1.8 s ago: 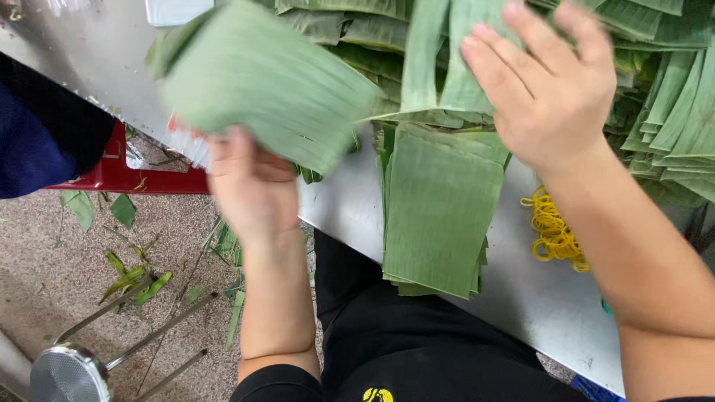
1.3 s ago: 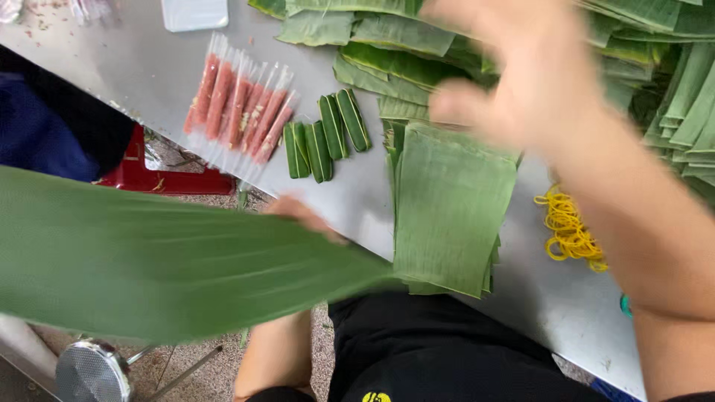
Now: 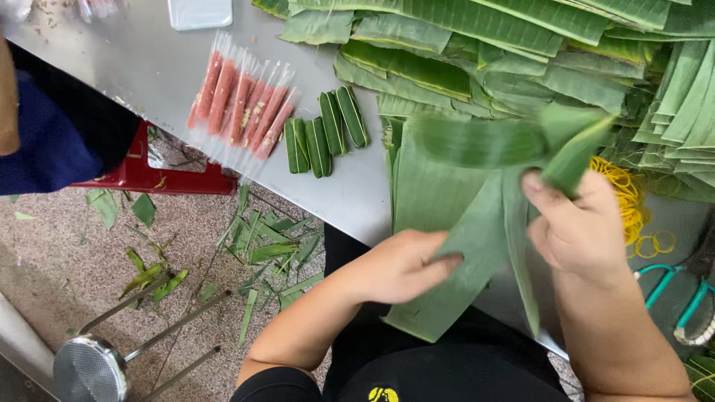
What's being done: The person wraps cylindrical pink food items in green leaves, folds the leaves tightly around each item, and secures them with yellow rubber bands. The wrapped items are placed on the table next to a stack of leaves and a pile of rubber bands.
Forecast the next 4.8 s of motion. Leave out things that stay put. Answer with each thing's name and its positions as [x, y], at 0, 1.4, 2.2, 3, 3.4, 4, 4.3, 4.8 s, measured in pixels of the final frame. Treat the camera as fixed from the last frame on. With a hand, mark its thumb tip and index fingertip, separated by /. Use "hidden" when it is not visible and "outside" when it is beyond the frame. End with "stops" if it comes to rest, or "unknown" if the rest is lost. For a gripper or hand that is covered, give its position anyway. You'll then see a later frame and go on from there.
long torn banana leaf: [492, 195] [515, 157] [434, 267] [452, 206] [562, 192] [447, 202] stops
pink sausage in plastic sleeve: [275, 131] [275, 131] [275, 131] [275, 131] [275, 131] [267, 190] [249, 224] [441, 230]
left hand: [452, 265]/[464, 251] [468, 250]/[465, 234] [451, 238]/[450, 233] [406, 246]/[389, 261] [294, 147]/[288, 139] [264, 209]/[256, 200] [261, 228]/[258, 223] [401, 222]/[422, 219]
right hand: [524, 179]/[526, 160] [466, 224]/[465, 196] [467, 238]/[482, 208] [478, 265]/[465, 237] [540, 239]/[543, 237] [454, 254]/[429, 235] [444, 266]/[430, 236] [483, 239]/[476, 249]

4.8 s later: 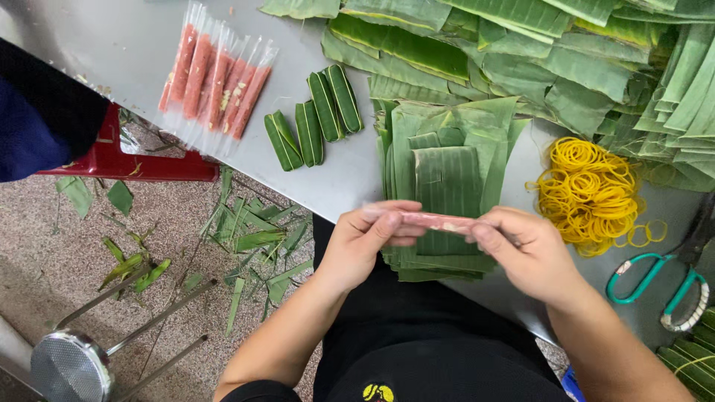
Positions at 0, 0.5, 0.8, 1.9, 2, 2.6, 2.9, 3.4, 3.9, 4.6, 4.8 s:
long torn banana leaf: [447, 192] [445, 190] [447, 186] [451, 150] [443, 151] [449, 208] hidden hidden hidden hidden hidden
pink sausage in plastic sleeve: [438, 223] [456, 220] [454, 218] hidden hidden hidden hidden hidden hidden hidden hidden
rectangular banana leaf wrapper: [449, 125] [449, 125] [449, 125] [449, 125] [449, 125] [451, 171] [455, 165] [452, 167] [451, 160] [456, 205] [438, 207]
left hand: [395, 214]/[417, 211] [434, 226]/[423, 220] [441, 235]/[438, 218] [443, 163]/[442, 148] [445, 215]/[448, 203] [424, 241]/[437, 223] [446, 195]/[438, 189] [445, 192]/[438, 180] [445, 178]/[447, 147] [459, 228]/[467, 182] [442, 220]/[451, 177]
right hand: [478, 231]/[471, 241] [461, 244]/[459, 223] [461, 235]/[457, 212] [459, 176]/[457, 156] [461, 174]/[458, 147] [460, 247]/[456, 208] [464, 221]/[467, 196] [458, 201]/[458, 182] [461, 183]/[462, 158] [477, 208]/[474, 155] [461, 227]/[462, 178]

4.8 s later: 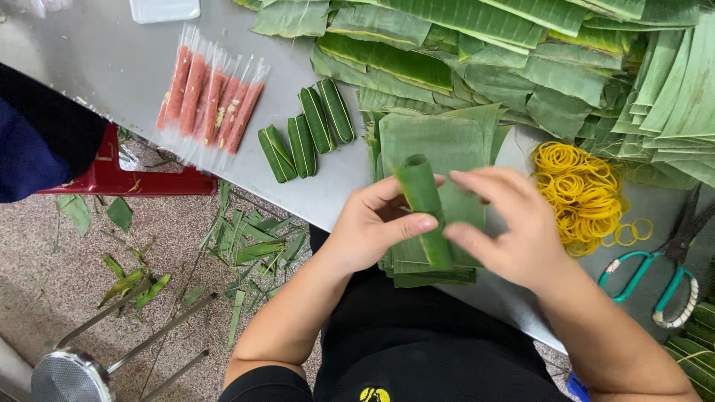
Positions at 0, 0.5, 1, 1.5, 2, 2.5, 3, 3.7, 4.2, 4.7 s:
rectangular banana leaf wrapper: [425, 212] [440, 240] [435, 229] [445, 262] [460, 262] [475, 274] [463, 252] [452, 274] [426, 226] [438, 257]
yellow rubber band: hidden hidden hidden hidden hidden hidden hidden [464, 227] [423, 226] [465, 218]
left hand: [428, 224]/[437, 183] [432, 277]/[438, 178] [443, 266]/[445, 196] [418, 257]/[467, 256] [451, 317]/[453, 214] [462, 303]/[475, 232] [461, 294]/[450, 209] [439, 316]/[443, 223] [412, 254]/[443, 187] [454, 286]/[421, 231]
right hand: [447, 231]/[446, 183] [450, 284]/[453, 217] [444, 272]/[437, 219] [445, 260]/[438, 248] [484, 227]/[469, 204] [477, 243]/[467, 243] [589, 180]/[601, 173] [486, 227]/[476, 231] [437, 279]/[440, 260] [454, 240]/[444, 187]

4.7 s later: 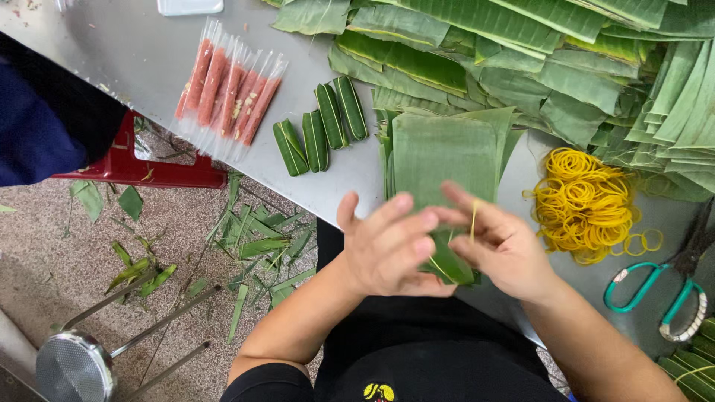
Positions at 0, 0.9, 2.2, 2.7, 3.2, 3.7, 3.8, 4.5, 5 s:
rectangular banana leaf wrapper: [447, 259] [415, 268] [423, 214] [434, 282] [297, 140] [284, 130] stops
leaf-wrapped parcel: [290, 147] [290, 147] [290, 147] [290, 147] [277, 139] [269, 141] stops
yellow rubber band: [473, 221] [410, 269] [420, 216] [440, 281] hidden hidden hidden hidden hidden
long torn banana leaf: hidden hidden hidden hidden outside [362, 132] [373, 137] [356, 206] [296, 197]
left hand: [461, 289]/[431, 233] [401, 318]/[430, 212] [425, 250]/[409, 166] [414, 325]/[449, 232] [331, 185]/[318, 137] [340, 123]/[364, 110] [352, 133]/[368, 118] [307, 189]/[351, 158] [285, 180]/[312, 185]
right hand: [461, 243]/[452, 189] [456, 212]/[439, 200] [441, 244]/[416, 222] [474, 226]/[453, 225] [514, 7]/outside [435, 186]/[398, 172] [463, 181]/[427, 156] [409, 238]/[399, 225] [472, 234]/[485, 273]

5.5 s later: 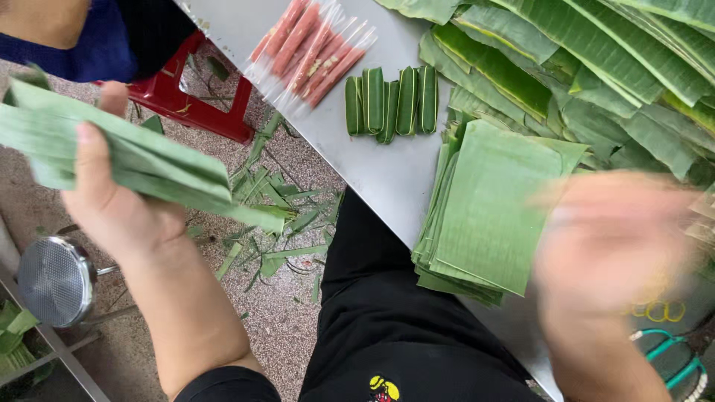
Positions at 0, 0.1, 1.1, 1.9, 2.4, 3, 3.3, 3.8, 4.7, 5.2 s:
long torn banana leaf: [123, 151] [118, 156] [443, 262] [492, 204] [497, 197] [488, 202] [495, 201] [492, 195] [496, 182] [478, 192]
pink sausage in plastic sleeve: [335, 76] [335, 76] [335, 76] [336, 72] [348, 91] [490, 241] [499, 235] hidden hidden hidden
rectangular banana leaf wrapper: [497, 207] [497, 207] [497, 207] [497, 207] [497, 207] [497, 207] [497, 207] [497, 207] [497, 207] [513, 218]
left hand: [81, 137]/[72, 105] [87, 140]/[72, 109] [474, 224]/[482, 227] [324, 87]/[322, 71] [338, 117]/[332, 101] [446, 230]/[443, 232] [461, 237]/[458, 228] [468, 227]/[485, 207] [485, 204]/[484, 187] [454, 266]/[462, 250]
right hand: [461, 232]/[458, 209] [405, 275]/[398, 242] [470, 311]/[485, 248] [505, 261]/[491, 222] [450, 262]/[465, 218] [503, 255]/[503, 270] [492, 250]/[506, 251] [488, 238]/[492, 220] [498, 210]/[502, 193] [496, 215]/[497, 188]

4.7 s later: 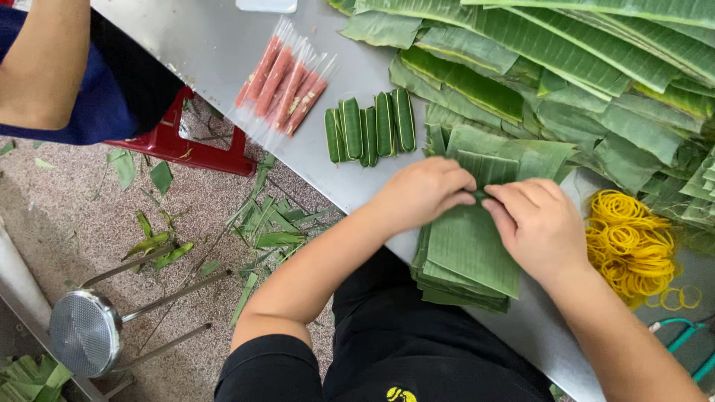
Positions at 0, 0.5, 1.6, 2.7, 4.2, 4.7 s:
long torn banana leaf: [480, 181] [463, 191] hidden hidden hidden hidden
rectangular banana leaf wrapper: [471, 240] [475, 220] [485, 191] [482, 191] [487, 267] [485, 273]
left hand: [471, 203]/[468, 187] [445, 267]/[451, 251] [467, 212]/[467, 195] [475, 201]/[472, 160] [468, 293]/[488, 233] [466, 288]/[481, 235]
right hand: [484, 208]/[486, 191] [482, 213]/[480, 187] [480, 217]/[484, 196] [501, 209]/[507, 165] [470, 293]/[465, 262] [465, 296]/[469, 259]

